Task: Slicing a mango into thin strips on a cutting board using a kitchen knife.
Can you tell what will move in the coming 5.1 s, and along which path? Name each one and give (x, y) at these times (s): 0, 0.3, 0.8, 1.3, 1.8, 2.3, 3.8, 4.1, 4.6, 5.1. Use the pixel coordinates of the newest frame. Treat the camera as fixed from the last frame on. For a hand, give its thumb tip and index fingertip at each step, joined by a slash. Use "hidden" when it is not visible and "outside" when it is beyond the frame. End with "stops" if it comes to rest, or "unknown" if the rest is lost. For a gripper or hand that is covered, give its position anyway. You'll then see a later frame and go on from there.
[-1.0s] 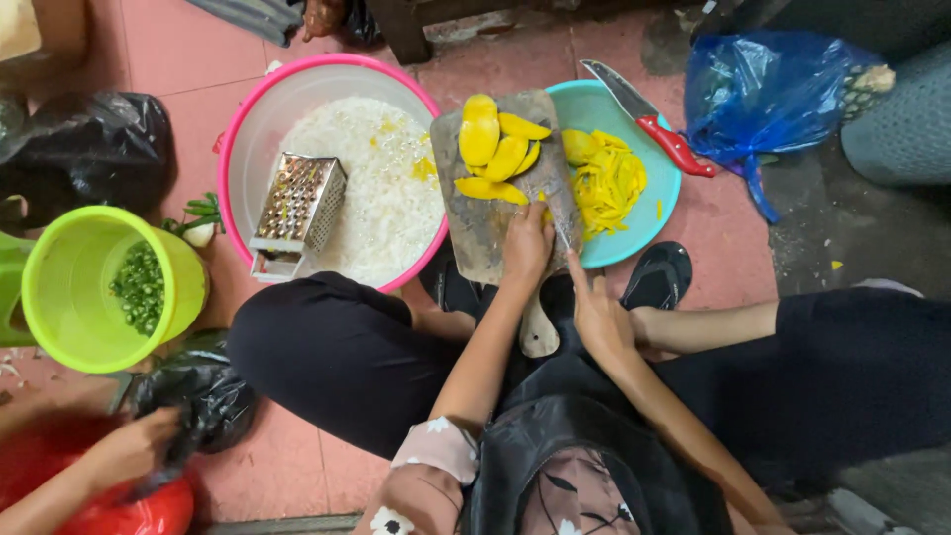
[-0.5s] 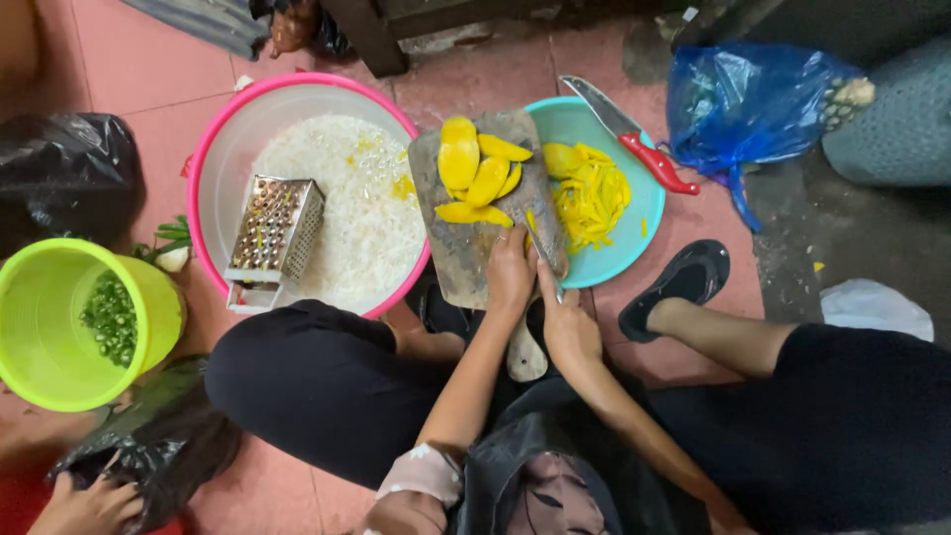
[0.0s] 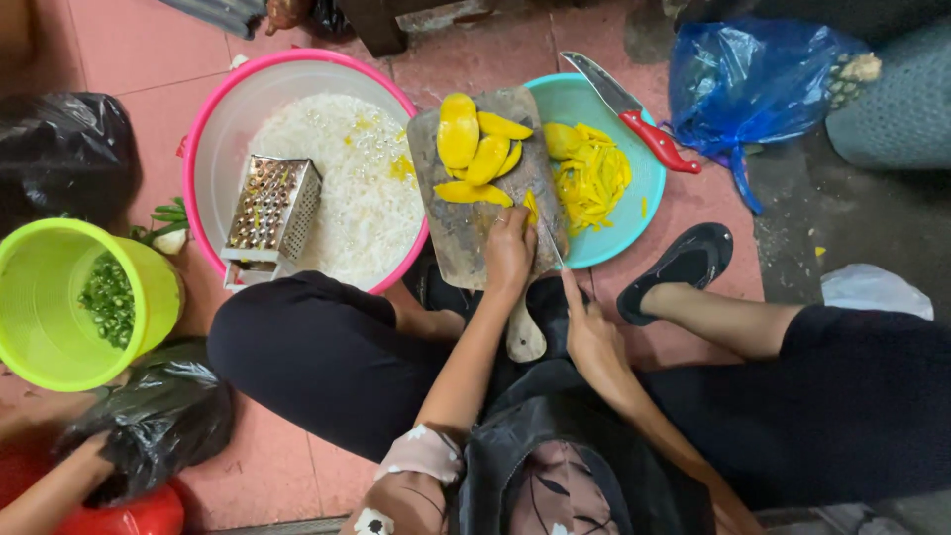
small kitchen knife: (556, 250) (546, 244) (556, 258) (559, 264) (552, 257) (540, 242) (562, 275) (543, 256) (528, 263) (525, 277)
small mango piece: (529, 211) (530, 218) (530, 218) (531, 217) (532, 217) (530, 217) (516, 244) (507, 242) (504, 231) (515, 242)
left hand: (531, 229)/(528, 212) (533, 239)/(530, 219) (535, 244)/(529, 219) (535, 242)/(530, 220) (532, 241)/(526, 221) (530, 243)/(529, 230) (498, 239)/(502, 232) (506, 257)/(501, 239) (512, 252)/(511, 243) (475, 214)/(470, 192)
right hand: (574, 318)/(567, 273) (569, 300)/(551, 252) (579, 317)/(567, 271) (594, 334)/(572, 280) (582, 315)/(562, 265) (566, 304)/(550, 255) (587, 341)/(577, 295) (571, 316)/(555, 270) (557, 315)/(540, 274) (561, 329)/(546, 289)

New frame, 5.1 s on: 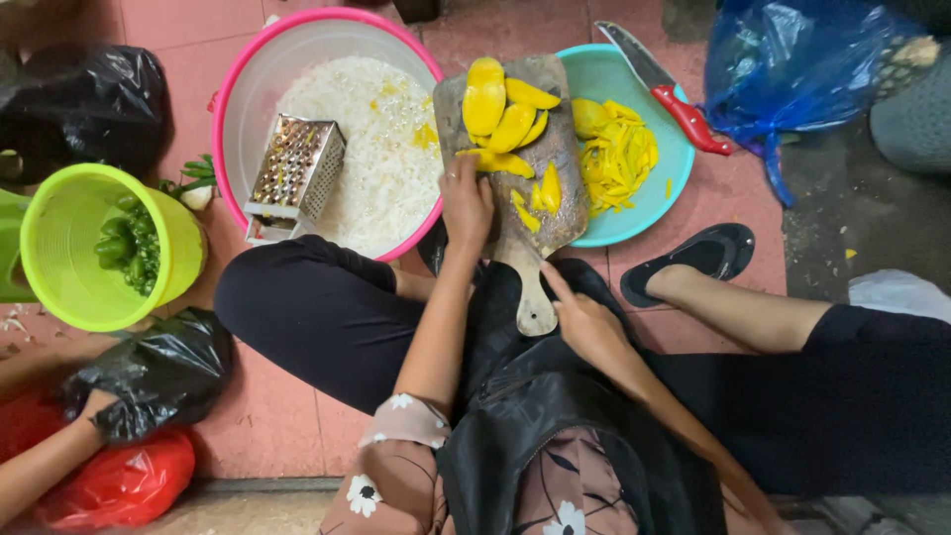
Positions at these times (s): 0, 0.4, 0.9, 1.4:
small kitchen knife: (533, 251) (604, 191) (558, 215) (541, 204)
long mango slice: (496, 162) (509, 166) (528, 209) (529, 211)
left hand: (486, 184)/(482, 162) (499, 188)/(485, 170) (526, 209)/(516, 195) (526, 209)/(518, 192)
right hand: (567, 305)/(554, 265) (608, 260)/(610, 216) (563, 268)/(561, 225) (562, 266)/(551, 220)

